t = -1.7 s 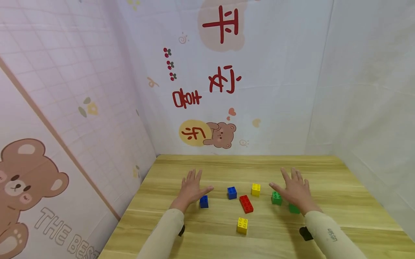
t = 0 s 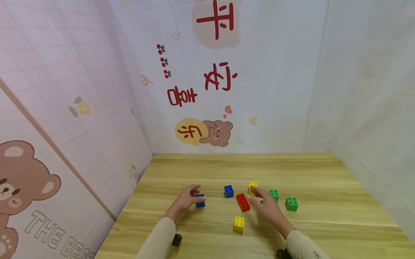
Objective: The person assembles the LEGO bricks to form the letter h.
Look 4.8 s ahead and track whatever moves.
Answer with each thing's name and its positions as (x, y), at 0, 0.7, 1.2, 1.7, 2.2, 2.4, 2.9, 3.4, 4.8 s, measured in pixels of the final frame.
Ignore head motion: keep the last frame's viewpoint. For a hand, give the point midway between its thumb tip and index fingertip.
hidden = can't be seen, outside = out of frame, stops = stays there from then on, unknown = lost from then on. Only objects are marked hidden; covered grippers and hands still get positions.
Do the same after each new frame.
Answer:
blue square brick: (200, 201) (201, 200) (201, 201) (203, 199) (207, 197) (210, 196) (219, 194) (225, 196) (230, 201)
yellow square brick: (239, 224) (239, 224) (239, 223) (236, 214) (236, 206) (235, 206) (231, 206) (230, 207) (230, 210)
long red brick: (243, 202) (243, 202) (243, 202) (242, 198) (241, 192) stops
left hand: (202, 194) (200, 201) (199, 202) (202, 200) (207, 198) (210, 196) (218, 194) (225, 196) (230, 201)
right hand: (250, 193) (241, 216) (240, 225) (237, 215) (238, 207) (237, 207) (232, 208) stops

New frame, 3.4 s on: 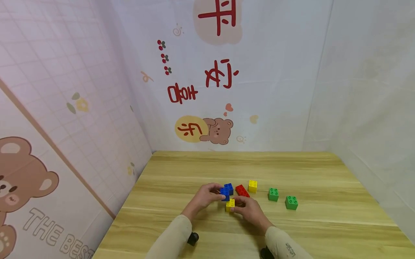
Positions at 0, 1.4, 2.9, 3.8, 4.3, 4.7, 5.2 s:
blue square brick: (225, 194) (230, 199) (218, 195) (207, 191) stops
yellow square brick: (230, 206) (230, 209) (219, 204) (209, 200) stops
left hand: (225, 194) (230, 200) (218, 194) (210, 182) (222, 174) (238, 176) (255, 185)
right hand: (231, 207) (230, 206) (233, 206) (248, 200) (263, 189) (282, 185) (295, 192)

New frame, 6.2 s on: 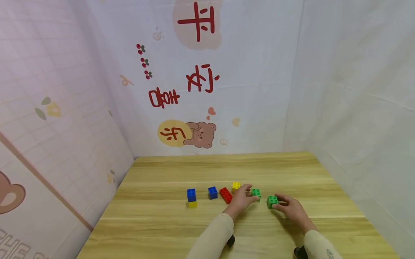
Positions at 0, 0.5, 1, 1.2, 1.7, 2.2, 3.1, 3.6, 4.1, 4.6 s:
green square brick: (256, 194) (257, 197) (255, 202) stops
green square brick: (272, 201) (273, 202) (266, 193) (261, 192) (256, 194) stops
left hand: (256, 193) (258, 198) (256, 203) (256, 204) (255, 204) (255, 204) (255, 204) (251, 200) (248, 192) (236, 179)
right hand: (275, 202) (276, 202) (268, 193) (264, 192) (258, 194) (257, 196) (257, 197) (258, 194) (257, 190) (253, 182)

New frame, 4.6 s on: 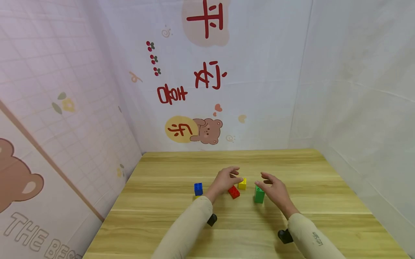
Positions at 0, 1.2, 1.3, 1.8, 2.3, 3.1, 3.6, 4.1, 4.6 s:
blue square brick: (198, 189) (198, 189) (198, 189) (198, 189) (198, 189) (200, 189) (209, 190) (223, 191) (236, 190)
yellow square brick: (198, 197) (198, 197) (198, 197) (198, 197) (199, 198) (201, 198) (211, 200) (224, 200) (236, 199)
long red brick: (234, 192) (234, 192) (234, 192) (231, 189) (231, 189) (233, 188) (234, 179) (245, 171) (256, 170)
left hand: (243, 175) (204, 165) (201, 167) (195, 175) (197, 185) (199, 189) (210, 191) (223, 191) (237, 191)
right hand: (259, 178) (232, 183) (232, 185) (234, 191) (237, 195) (236, 193) (237, 185) (248, 176) (261, 173)

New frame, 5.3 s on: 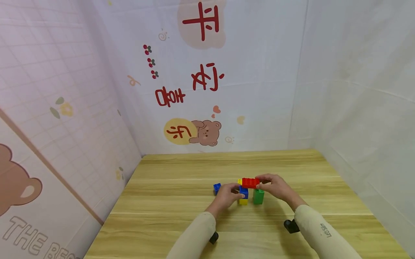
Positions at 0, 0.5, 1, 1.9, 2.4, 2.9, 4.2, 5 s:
green square brick: (258, 200) (258, 200) (258, 200) (258, 202) (258, 201) (258, 201) (258, 202) (250, 203)
long red brick: (251, 183) (250, 185) (251, 186) (251, 187) (251, 187) (251, 187) (250, 188) (242, 189)
right hand: (257, 184) (256, 187) (257, 187) (260, 193) (255, 189) (255, 189) (255, 190) (247, 191)

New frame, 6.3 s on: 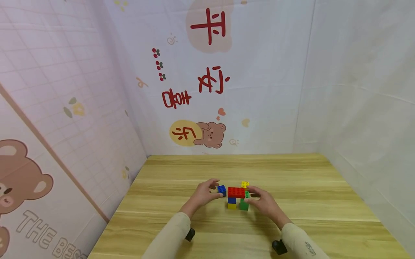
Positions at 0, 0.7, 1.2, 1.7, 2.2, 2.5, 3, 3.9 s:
blue square brick: (222, 191) (222, 191) (222, 191) (219, 185) (218, 180) (221, 178) (230, 182) (232, 185)
left hand: (222, 189) (218, 190) (220, 192) (218, 187) (216, 180) (220, 178) (229, 182) (233, 186)

